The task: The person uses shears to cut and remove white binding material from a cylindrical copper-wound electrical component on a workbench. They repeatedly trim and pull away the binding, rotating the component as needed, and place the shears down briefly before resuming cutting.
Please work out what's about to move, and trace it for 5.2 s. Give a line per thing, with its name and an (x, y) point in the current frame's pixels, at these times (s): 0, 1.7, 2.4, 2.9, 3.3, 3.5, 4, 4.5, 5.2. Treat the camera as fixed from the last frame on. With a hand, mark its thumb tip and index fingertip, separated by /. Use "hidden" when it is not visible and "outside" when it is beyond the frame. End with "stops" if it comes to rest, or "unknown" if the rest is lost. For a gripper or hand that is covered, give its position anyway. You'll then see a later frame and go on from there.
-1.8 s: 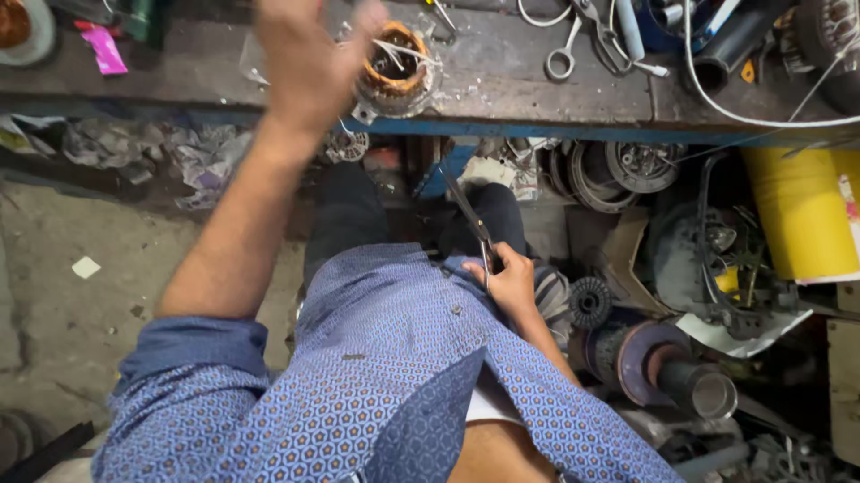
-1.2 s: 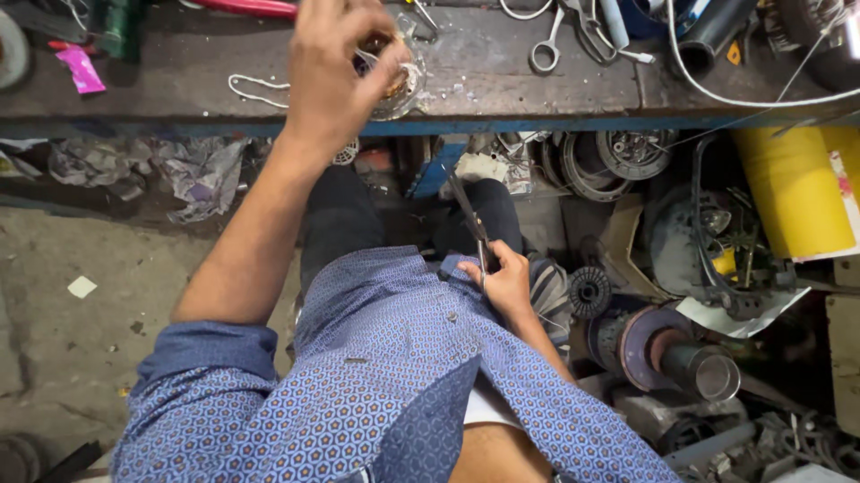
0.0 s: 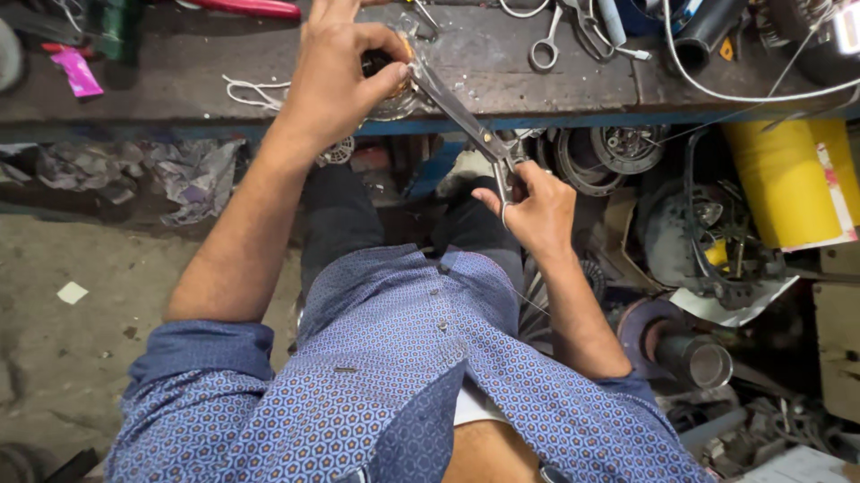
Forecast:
copper-wound motor stator: (387, 78) (370, 68) (388, 59) (383, 56) (413, 53) (399, 53) stops
large metal shears: (486, 140) (501, 175) (541, 117) (510, 93) (528, 68) (531, 20) outside outside outside
short white binding string: (410, 70) hidden (219, 35) stops
left hand: (399, 75)/(399, 55) (335, 25)/(304, 17) (341, 33)/(354, 62) (353, 7)/(321, 42) (379, 55)/(351, 80) (360, 29)/(336, 61) (352, 23)/(337, 51) (312, 3)/outside (187, 83)/(180, 68)
right hand: (473, 195)/(515, 180) (478, 221)/(491, 228) (507, 168)/(522, 178) (501, 139)/(510, 134) (531, 96)/(538, 88) (525, 51)/(545, 29) (491, 10)/outside (487, 25)/(521, 20) (497, 12)/(534, 25)

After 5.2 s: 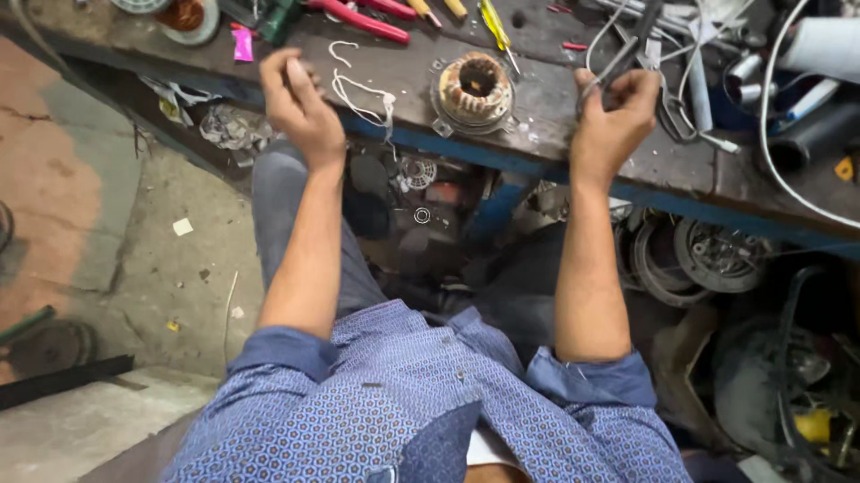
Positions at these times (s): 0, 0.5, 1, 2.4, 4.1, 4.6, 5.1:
copper-wound motor stator: (474, 91) (474, 91) (474, 91) (500, 58) hidden hidden hidden
large metal shears: (632, 47) (593, 73) (608, 65) (625, 30) (486, 175) (503, 177) (504, 176)
long white binding string: (360, 98) (382, 130) hidden hidden hidden hidden hidden
left hand: (311, 57)/(312, 48) (380, 112)/(381, 105) (168, 114)/(156, 89) (529, 4)/(524, 2) unknown
right hand: (584, 73)/(616, 91) (567, 76)/(605, 94) (585, 66)/(622, 83) (586, 73)/(631, 70) (472, 229)/(491, 219) (483, 233)/(511, 218) (484, 227)/(514, 211)

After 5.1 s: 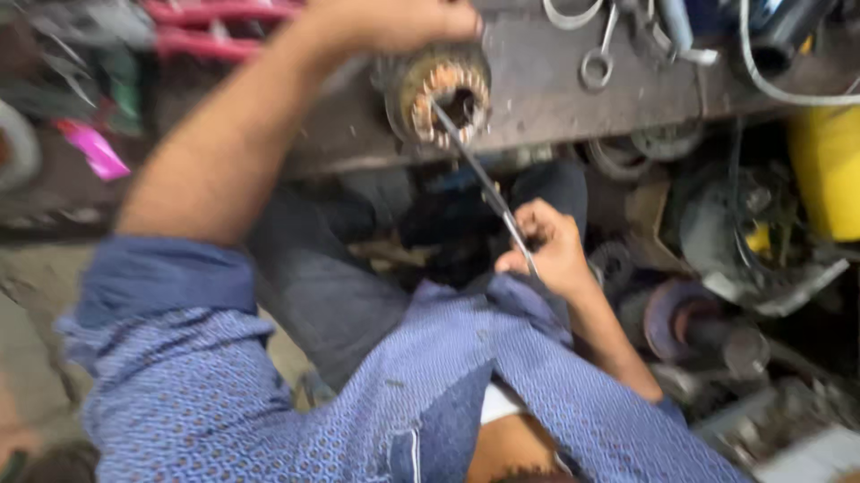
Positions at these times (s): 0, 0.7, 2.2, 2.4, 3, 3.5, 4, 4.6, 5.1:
large metal shears: (492, 196) (495, 194) (492, 193) (493, 196) (495, 192) (487, 191) (485, 184) (468, 185) (467, 186)
right hand: (496, 263)/(514, 228) (493, 259)/(523, 238) (480, 263)/(514, 235) (479, 263)/(514, 235) (475, 252)/(518, 229) (471, 248)/(502, 221) (463, 230)/(503, 215) (469, 250)/(485, 231) (466, 248)/(480, 227)

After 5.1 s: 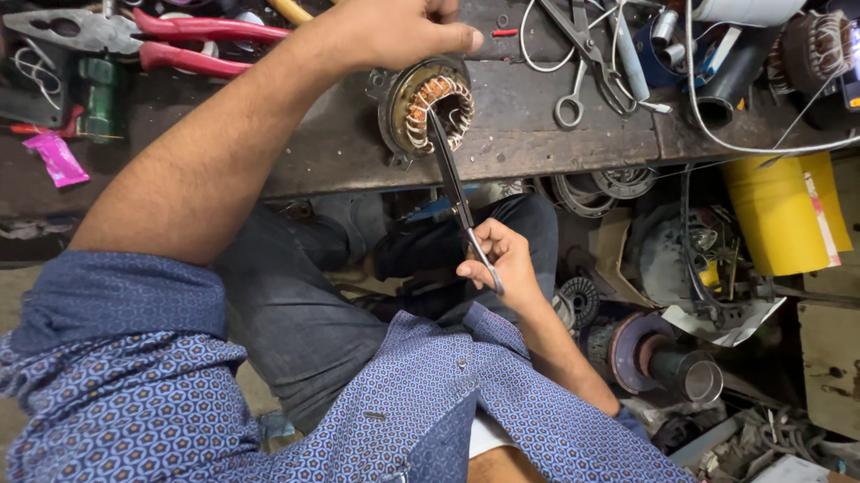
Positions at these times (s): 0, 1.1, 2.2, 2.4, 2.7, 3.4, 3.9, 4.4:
large metal shears: (461, 208) (468, 203) (495, 210) (496, 205) (483, 202) (484, 204) (487, 202) (495, 195)
left hand: (471, 44)/(432, 46) (462, 35)/(447, 46) (459, 27)/(436, 44) (473, 20)/(440, 34) (483, 16)/(447, 31) (478, 35)/(455, 48) (475, 29)/(451, 41) (477, 16)/(447, 33)
right hand: (460, 268)/(473, 248) (467, 270)/(485, 246) (470, 276)/(503, 245) (469, 258)/(509, 237) (463, 259)/(500, 238) (462, 252)/(502, 233) (465, 248)/(504, 229) (476, 247)/(516, 223)

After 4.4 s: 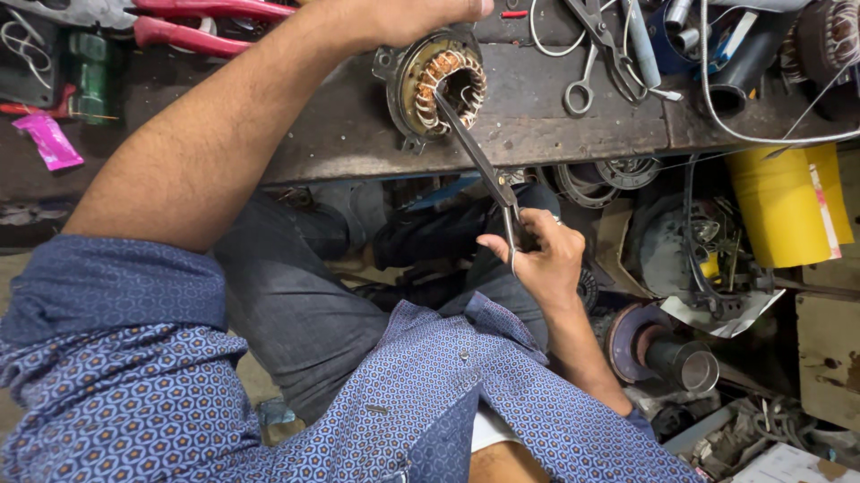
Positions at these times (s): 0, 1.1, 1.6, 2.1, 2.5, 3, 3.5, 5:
copper-wound motor stator: (437, 85) (429, 85) (437, 84) (444, 83) (426, 80) (419, 87) (421, 83) (442, 96)
large metal shears: (500, 188) (477, 196) (462, 187) (461, 189) (459, 181) (472, 184) (523, 170) (518, 187)
left hand: (486, 2)/(454, 20) (474, 15)/(448, 26) unknown
right hand: (480, 240)/(520, 217) (468, 252)/(490, 245) (452, 244)/(471, 236) (437, 236)/(459, 225) (446, 240)/(464, 223) (463, 245)/(484, 225) (522, 248)/(572, 219) (501, 251)/(539, 221)

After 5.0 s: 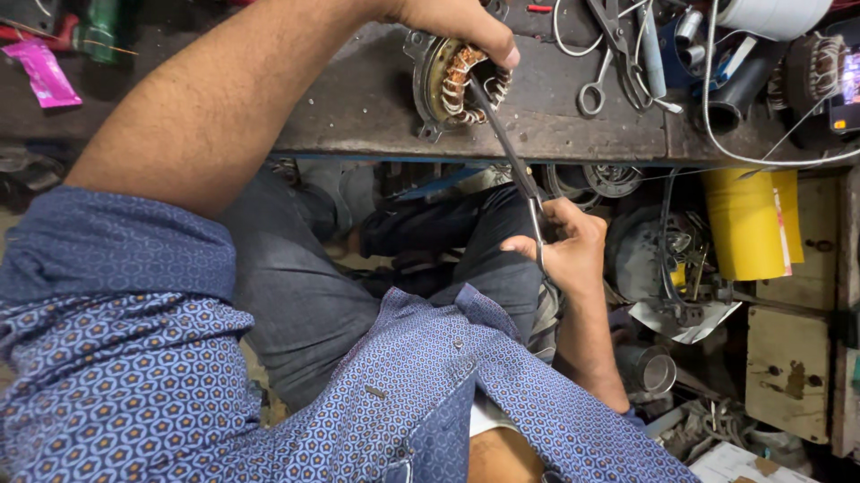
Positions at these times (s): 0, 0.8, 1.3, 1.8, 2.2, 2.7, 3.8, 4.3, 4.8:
copper-wound motor stator: (461, 81) (456, 79) (456, 76) (460, 56) (464, 82) (456, 67) (511, 0) (519, 5) (538, 2)
large metal shears: (525, 182) (518, 178) (501, 180) (495, 216) (559, 179) (574, 166) (608, 26) stops
left hand: (503, 62)/(473, 50) (502, 61)/(474, 48) (499, 57)/(482, 57) (506, 15)/(478, 12) (511, 40)/(482, 27) (482, 29)/(433, 9) (484, 12)/outside (486, 13)/outside (507, 11)/outside
right hand: (502, 245)/(540, 218) (496, 227)/(536, 213) (478, 215)/(512, 219) (475, 247)/(497, 248) (523, 220)/(534, 227) (549, 193)/(569, 194) outside outside outside

